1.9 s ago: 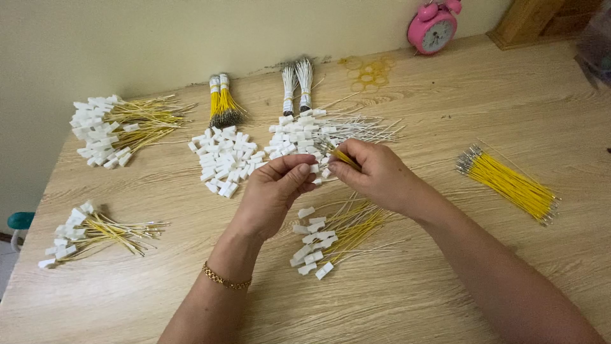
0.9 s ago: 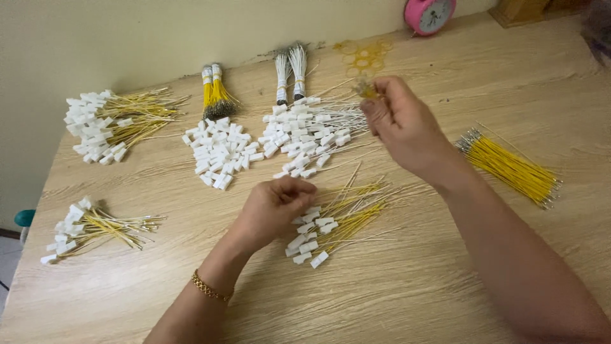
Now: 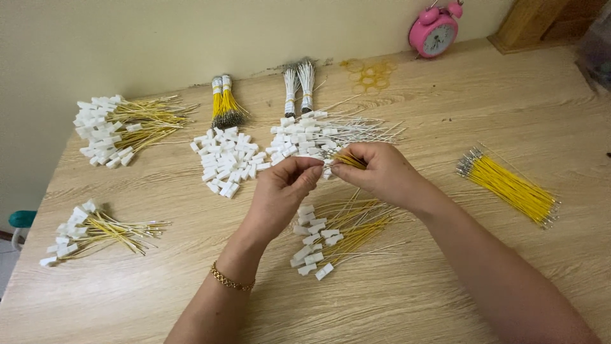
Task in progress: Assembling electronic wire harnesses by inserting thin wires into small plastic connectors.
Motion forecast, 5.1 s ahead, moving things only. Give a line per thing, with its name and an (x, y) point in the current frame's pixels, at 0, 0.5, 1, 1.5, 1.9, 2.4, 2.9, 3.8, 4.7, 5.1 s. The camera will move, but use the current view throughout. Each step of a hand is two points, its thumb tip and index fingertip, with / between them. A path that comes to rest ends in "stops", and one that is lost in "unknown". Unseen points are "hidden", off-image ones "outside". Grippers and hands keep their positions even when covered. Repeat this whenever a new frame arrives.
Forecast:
small bunch of yellow wires: (348, 161) (344, 161) (350, 160) (347, 159) (337, 165) (379, 110) (360, 144) (348, 159) (339, 165) (403, 95)
white connector with wire: (319, 170) (323, 174) (317, 170) (319, 170) (321, 172) (316, 219) (315, 215) (315, 215) (315, 215) hidden
white connector with wire: hidden hidden hidden hidden hidden (295, 176) (299, 174) (314, 170) (322, 175) (310, 205)
left hand: (318, 171)/(323, 167) (320, 168)/(326, 173) (306, 163)/(316, 162) (309, 164)/(317, 162) (311, 168)/(318, 165) (318, 200)/(321, 195) (307, 179)/(301, 169) (304, 173)/(310, 163) (313, 176)/(316, 170) (313, 209)/(315, 206)
right hand: (334, 169)/(335, 171) (333, 171)/(333, 168) (335, 172)/(338, 168) (334, 170)/(341, 171) (332, 176)/(332, 174) (370, 118)/(358, 111) (347, 150)/(349, 152) (336, 170)/(341, 169) (331, 175)/(336, 176) (391, 101)/(377, 109)

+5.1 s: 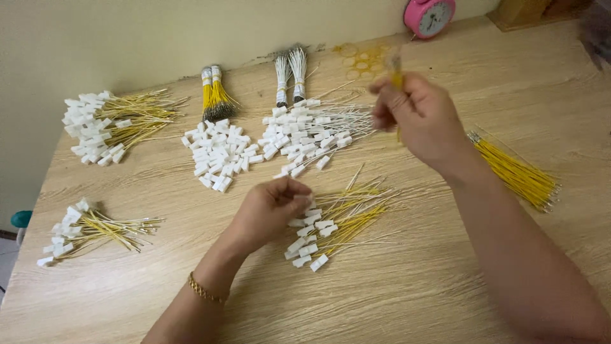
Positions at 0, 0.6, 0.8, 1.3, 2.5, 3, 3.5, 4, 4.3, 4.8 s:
small bunch of yellow wires: (397, 81) (348, 130) (350, 126) (346, 132) (346, 146) (337, 153) (339, 152) (333, 154) (329, 152) (343, 127)
white connector with wire: hidden hidden hidden (283, 173) (312, 161) (314, 163) (314, 162) (314, 162) (311, 172) (305, 191)
left hand: (309, 202)/(311, 199) (292, 180)/(287, 170) (291, 178)/(289, 169) (290, 178)/(286, 166) (302, 161)/(312, 154) (301, 161)/(313, 155) (301, 159)/(313, 154) (301, 156)/(311, 155) (302, 168)/(311, 167) (294, 174)/(288, 160)
right hand: (384, 87)/(371, 97) (341, 136)/(341, 135) (342, 137)/(339, 136) (336, 143)/(335, 144) (330, 159)/(331, 156) (327, 165)/(328, 156) (328, 163)/(331, 161) (325, 166)/(331, 162) (325, 161)/(330, 169) (339, 138)/(340, 138)

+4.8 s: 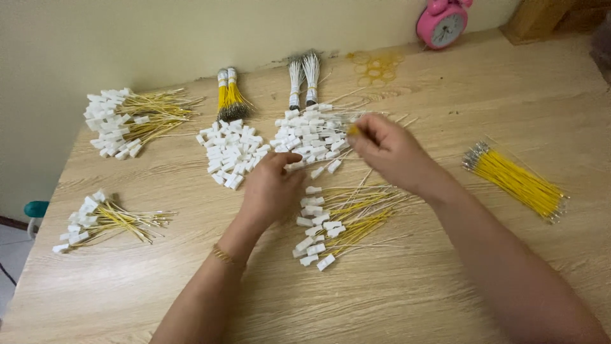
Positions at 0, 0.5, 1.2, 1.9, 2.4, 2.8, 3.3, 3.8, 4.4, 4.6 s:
small bunch of yellow wires: (354, 130) (358, 146) (350, 153) (348, 151) (346, 158) (343, 161) (338, 164) (430, 90) (362, 131) (370, 124)
white connector with wire: (296, 165) (303, 160) (319, 164) (322, 164) (323, 165) (327, 168) (325, 170) (320, 179) (315, 191) hidden
left hand: (303, 175)/(297, 161) (305, 168)/(304, 155) (310, 163)/(320, 154) (312, 164)/(320, 156) (312, 164)/(319, 158) (314, 166)/(323, 161) (315, 169)/(322, 165) (330, 217)/(332, 209) (321, 81)/(325, 63) (389, 90)/(396, 90)
right hand: (350, 140)/(350, 141) (340, 155)/(340, 158) (338, 160)/(339, 164) (339, 160)/(346, 162) (340, 168)/(344, 160) (338, 171)/(340, 162) (336, 170)/(336, 165) (412, 89)/(406, 89) (360, 137)/(356, 142) (361, 142)/(362, 146)

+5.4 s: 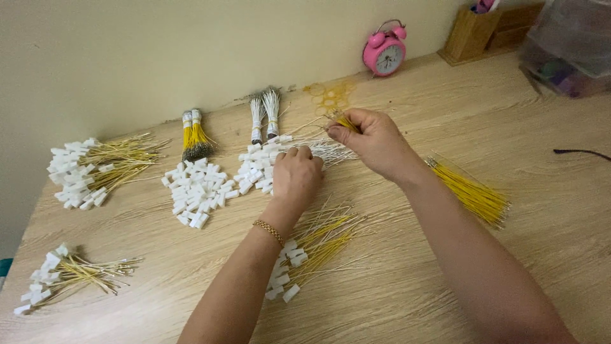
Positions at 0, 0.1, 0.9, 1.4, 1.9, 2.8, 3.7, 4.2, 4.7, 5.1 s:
small bunch of yellow wires: (346, 123) (342, 123) (342, 145) (313, 186) (315, 179) (308, 184) (329, 136) (311, 163) (316, 174) (310, 181)
white connector with wire: hidden hidden hidden (283, 193) (284, 195) (283, 197) (279, 235) hidden hidden hidden
left hand: (319, 172)/(315, 169) (317, 170)/(314, 172) (319, 198)/(311, 190) (283, 198)/(287, 187) (280, 197)/(284, 186) (279, 198)/(281, 188) (283, 223)/(284, 215) (285, 210)/(275, 207) (278, 198)/(280, 189) (282, 197)/(286, 193)
right hand: (330, 130)/(332, 135) (324, 130)/(323, 133) (326, 152)/(327, 154) (296, 199)/(296, 197) (304, 191)/(308, 186) (297, 200)/(301, 193) (322, 144)/(318, 156) (310, 169)/(309, 165) (301, 190)/(304, 186) (296, 193)/(296, 192)

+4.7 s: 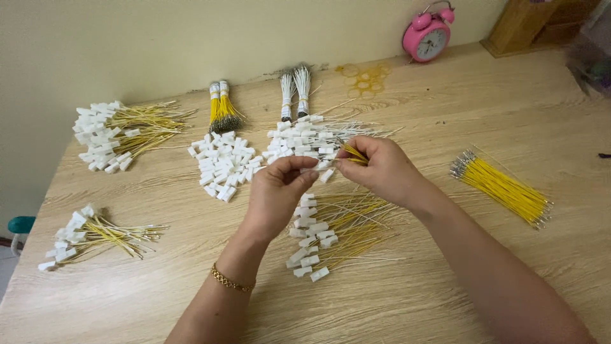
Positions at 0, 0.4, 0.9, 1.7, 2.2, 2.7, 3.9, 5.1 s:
small bunch of yellow wires: (354, 152) (348, 158) (350, 158) (347, 158) (341, 162) (405, 95) (349, 151) (341, 162)
white connector with wire: (307, 170) (319, 173) (319, 171) (314, 171) (317, 173) (310, 202) (307, 202) hidden
left hand: (314, 173)/(316, 164) (318, 172)/(322, 169) (315, 172)/(317, 165) (311, 174)/(310, 163) (318, 176)/(317, 166) (321, 210)/(320, 201) (306, 174)/(309, 163) (314, 177)/(318, 169)
right hand: (338, 166)/(340, 163) (333, 169)/(332, 168) (334, 169)/(334, 169) (333, 167)/(338, 170) (330, 172)/(331, 172) (397, 101)/(385, 92) (333, 167)/(332, 163) (328, 174)/(336, 174)

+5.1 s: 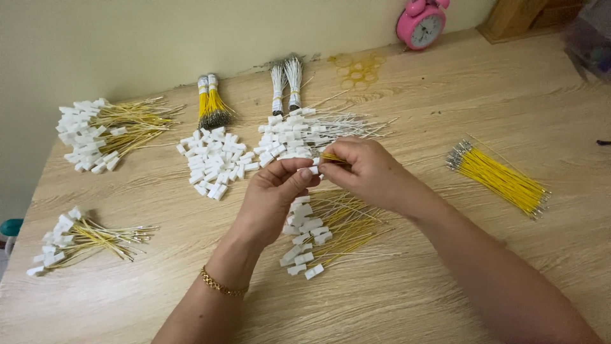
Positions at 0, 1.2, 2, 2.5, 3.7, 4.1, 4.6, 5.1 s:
small bunch of yellow wires: (333, 158) (360, 139) (342, 156) (344, 154) (337, 156) (384, 93) (365, 111) (379, 193)
white connector with wire: hidden (327, 151) (308, 170) (308, 166) (314, 166) (337, 206) (379, 206) (375, 209)
left hand: (306, 173)/(311, 165) (325, 156)/(324, 146) (308, 173)/(313, 163) (298, 167)/(309, 158) (305, 166)/(312, 160) (308, 206)/(310, 199) (314, 157)/(312, 160) (318, 156)/(327, 156)
right hand: (320, 170)/(329, 170) (341, 149)/(339, 147) (327, 165)/(327, 165) (328, 165)/(331, 164) (323, 166)/(328, 167) (374, 98)/(364, 101) (358, 119)/(354, 120) (375, 217)/(386, 206)

